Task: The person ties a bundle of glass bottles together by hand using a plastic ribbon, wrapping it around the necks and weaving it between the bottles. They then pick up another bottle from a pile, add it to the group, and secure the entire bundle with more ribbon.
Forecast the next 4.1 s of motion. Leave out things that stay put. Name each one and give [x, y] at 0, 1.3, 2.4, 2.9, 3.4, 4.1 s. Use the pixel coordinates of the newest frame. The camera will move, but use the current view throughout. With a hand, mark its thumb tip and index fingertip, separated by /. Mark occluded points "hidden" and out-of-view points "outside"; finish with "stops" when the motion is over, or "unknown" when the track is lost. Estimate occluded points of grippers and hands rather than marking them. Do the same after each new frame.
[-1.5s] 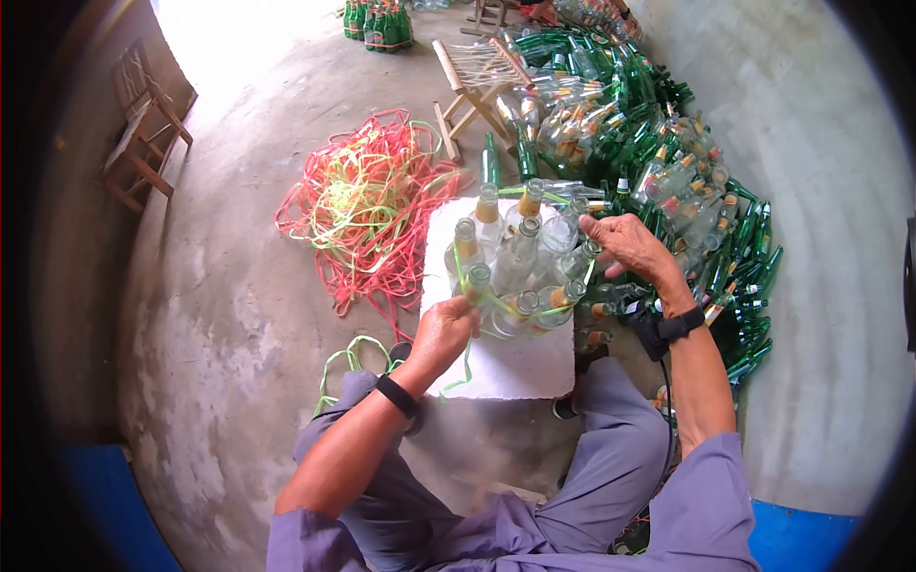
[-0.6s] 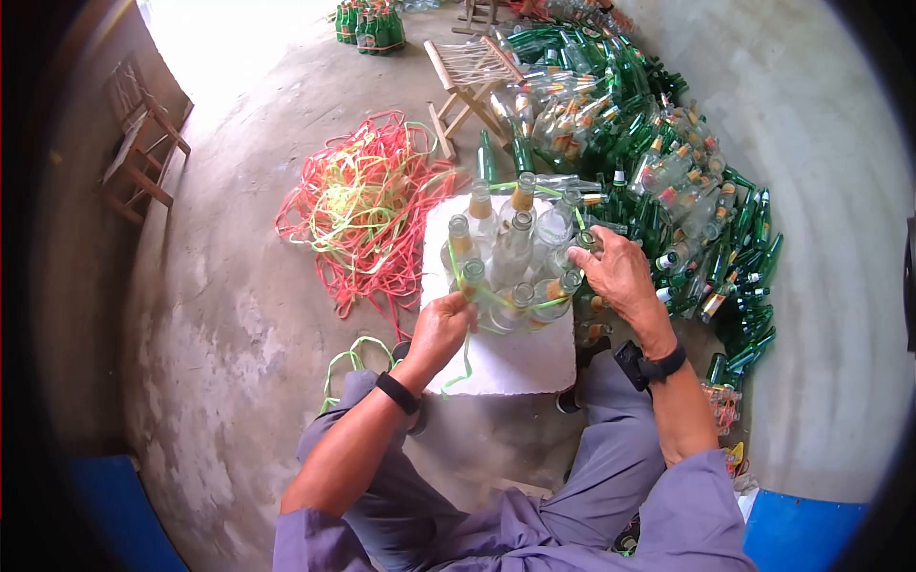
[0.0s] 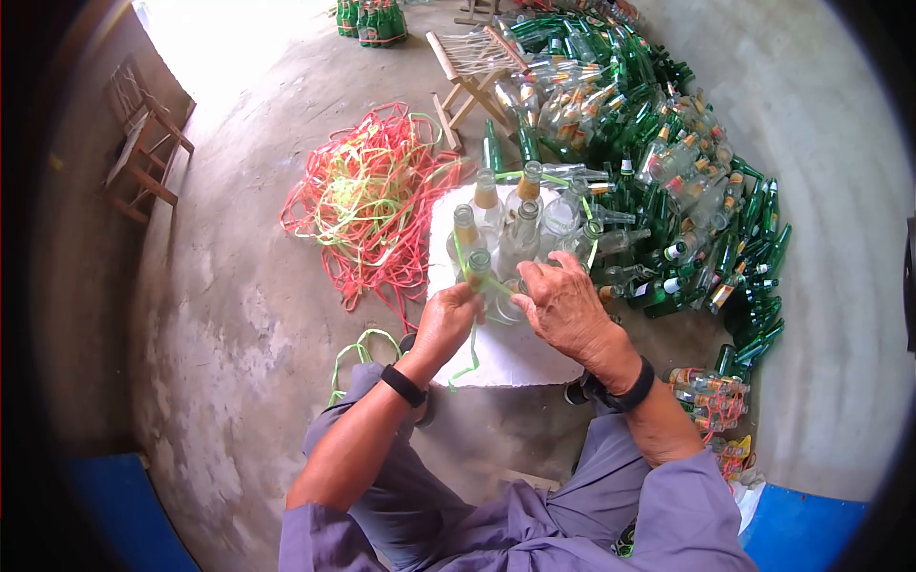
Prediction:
clear bottle with orange label: [601, 323] [601, 323] [601, 323] [609, 327] [622, 346] [708, 331]
right hand: [516, 297]/[530, 278] [631, 234]/[621, 241] [604, 322]/[610, 322] [614, 324]/[617, 326] [647, 331]/[654, 331] [832, 253]/[821, 264]

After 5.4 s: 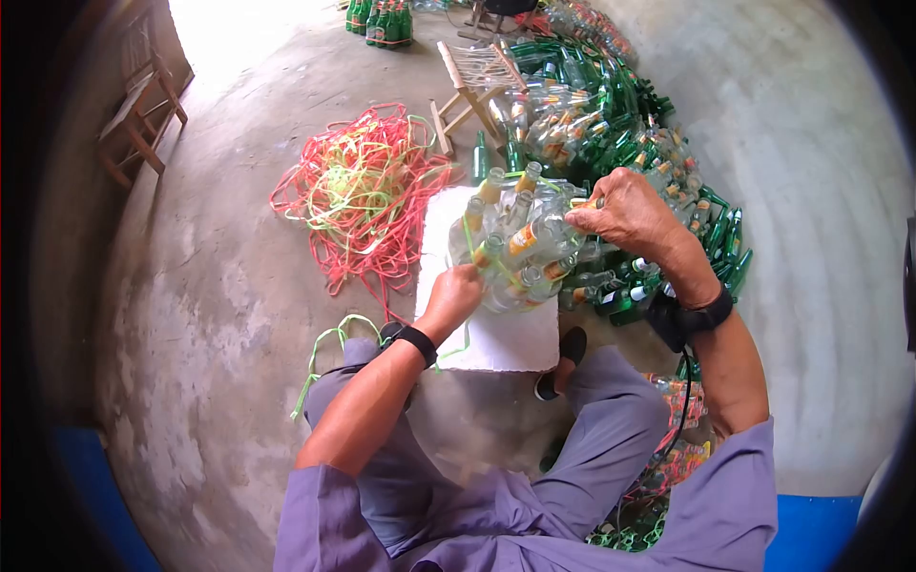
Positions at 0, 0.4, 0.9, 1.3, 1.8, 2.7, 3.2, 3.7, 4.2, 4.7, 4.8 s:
right hand: [572, 219]/[606, 218] [577, 216]/[608, 213] [568, 199]/[600, 195] [550, 197]/[586, 189] [559, 198]/[597, 192] [534, 189]/[554, 214] [536, 198]/[554, 222] [536, 201]/[555, 213] [504, 232]/[523, 227] [505, 276]/[533, 225] [512, 306]/[531, 237]

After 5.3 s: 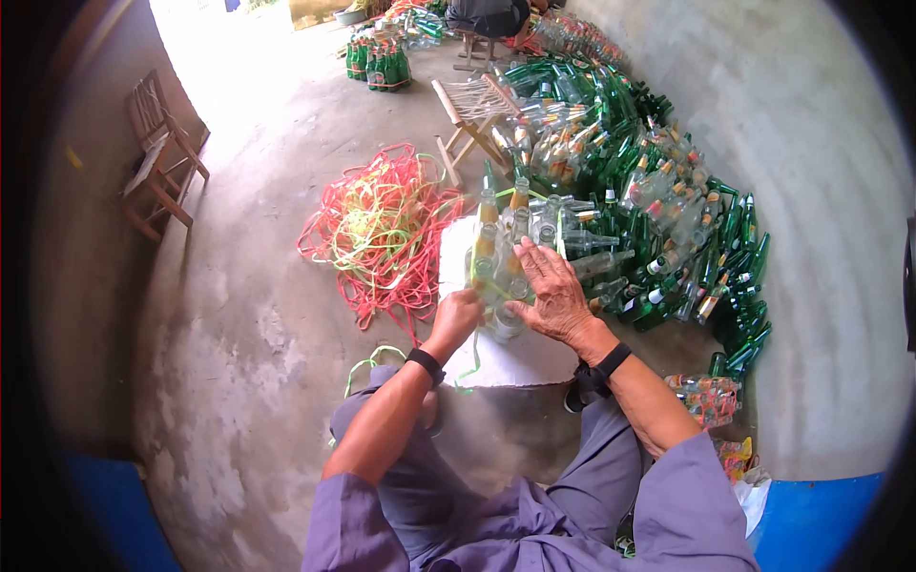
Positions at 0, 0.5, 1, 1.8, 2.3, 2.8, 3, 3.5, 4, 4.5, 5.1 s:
green plastic ribbon: [479, 286] [487, 288] [484, 289] [485, 293] [485, 294] [484, 307] [482, 300] [507, 303] [518, 302] [521, 303] [528, 300]
left hand: [479, 300]/[480, 311] [487, 294]/[492, 306] [484, 302]/[485, 315] [485, 305]/[485, 318] [485, 305]/[486, 319] [483, 315]/[482, 327] [490, 327]/[492, 340] [487, 274]/[483, 252] [495, 276]/[488, 260] stops
right hand: [512, 307]/[522, 246] [517, 302]/[523, 248] [518, 305]/[523, 251] [498, 339]/[504, 340] [496, 335]/[503, 334] [491, 311]/[478, 320] [481, 303]/[470, 308] [489, 303]/[493, 306] [498, 313]/[499, 316] [506, 317]/[502, 321] [534, 308]/[532, 318]

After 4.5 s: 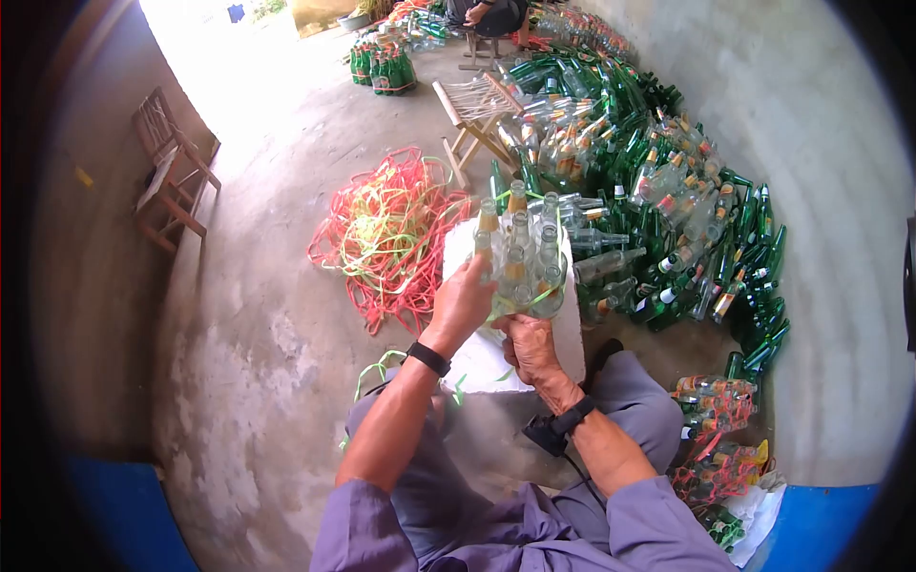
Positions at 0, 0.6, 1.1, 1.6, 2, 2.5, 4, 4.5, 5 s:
bundle of clear glass bottles: [518, 259] [517, 259] [512, 260] [517, 258] [517, 258] [527, 260] [536, 252] stops
green plastic ribbon: [515, 310] [522, 308] [523, 290] [538, 293] [535, 302] [535, 296] [544, 290] stops
left hand: [491, 286]/[485, 268] [494, 284]/[483, 269] [495, 283]/[485, 271] [497, 286]/[486, 261] [497, 282]/[485, 268] [494, 292]/[491, 273] [537, 302]/[537, 274] stops
right hand: [500, 325]/[496, 330] [527, 316]/[526, 326] [531, 291]/[538, 302] [547, 291]/[553, 304] [545, 303]/[540, 308] [536, 299]/[533, 313] [526, 295]/[525, 317] stops

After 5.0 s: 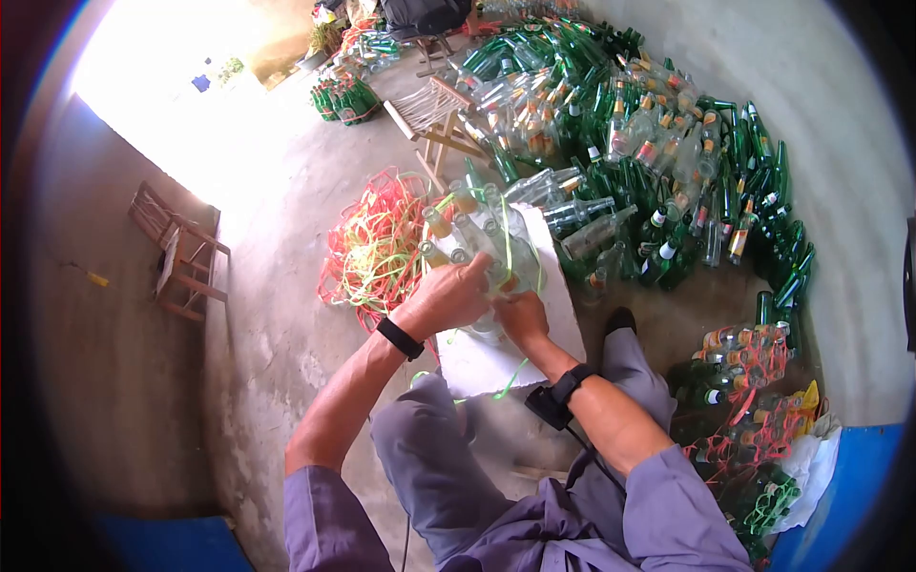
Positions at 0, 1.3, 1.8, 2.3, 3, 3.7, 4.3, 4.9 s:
green plastic ribbon: [501, 286] [500, 284] [492, 287] [483, 290] [487, 294] [496, 300] [511, 313] [511, 314]
left hand: [484, 301]/[482, 268] [483, 295]/[493, 254] [457, 291]/[469, 270] [434, 260]/[443, 251] [447, 245]/[459, 244] [475, 311]/[473, 263] [483, 307]/[472, 262] [499, 338]/[504, 312]
right hand: [493, 298]/[498, 315] [491, 300]/[494, 315] [487, 301]/[490, 311] [486, 299]/[490, 309] [493, 300]/[490, 307] [509, 311]/[512, 321] [522, 319]/[522, 334] [521, 329]/[519, 347]

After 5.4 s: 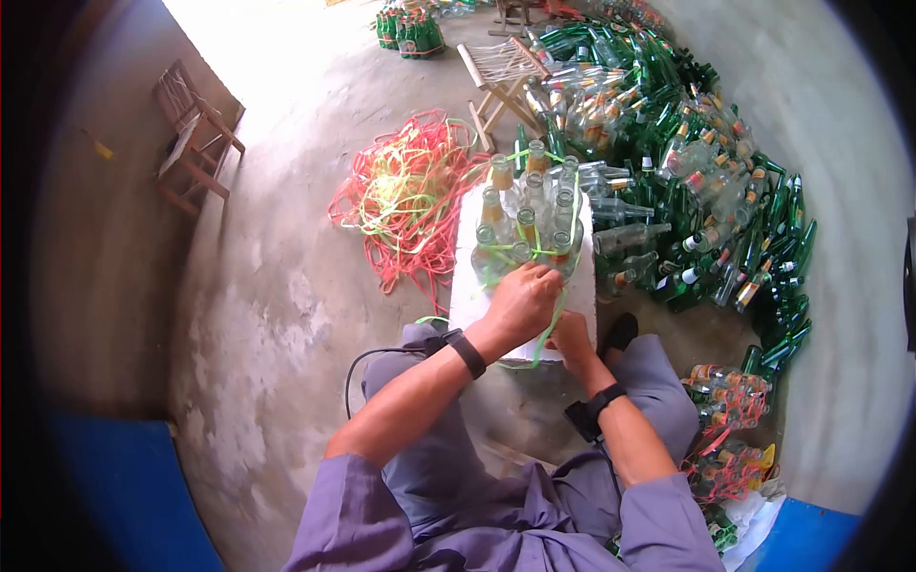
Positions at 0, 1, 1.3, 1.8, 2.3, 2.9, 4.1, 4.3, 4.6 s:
green plastic ribbon: [551, 279] [540, 263] [539, 260] [536, 263] [540, 263] [539, 258] [551, 263] stops
left hand: [551, 297]/[554, 290] [554, 289]/[548, 290] [547, 292]/[546, 289] [546, 302]/[542, 302] [534, 315]/[545, 311] [540, 312]/[551, 308] [531, 258]/[541, 226] [531, 263]/[541, 231] [530, 263]/[541, 237]
right hand: [544, 314]/[541, 318] [517, 318]/[525, 304] [506, 306]/[515, 288] [516, 302]/[519, 304] [548, 269]/[534, 273] [554, 265]/[541, 265] [546, 269]/[546, 282] stops

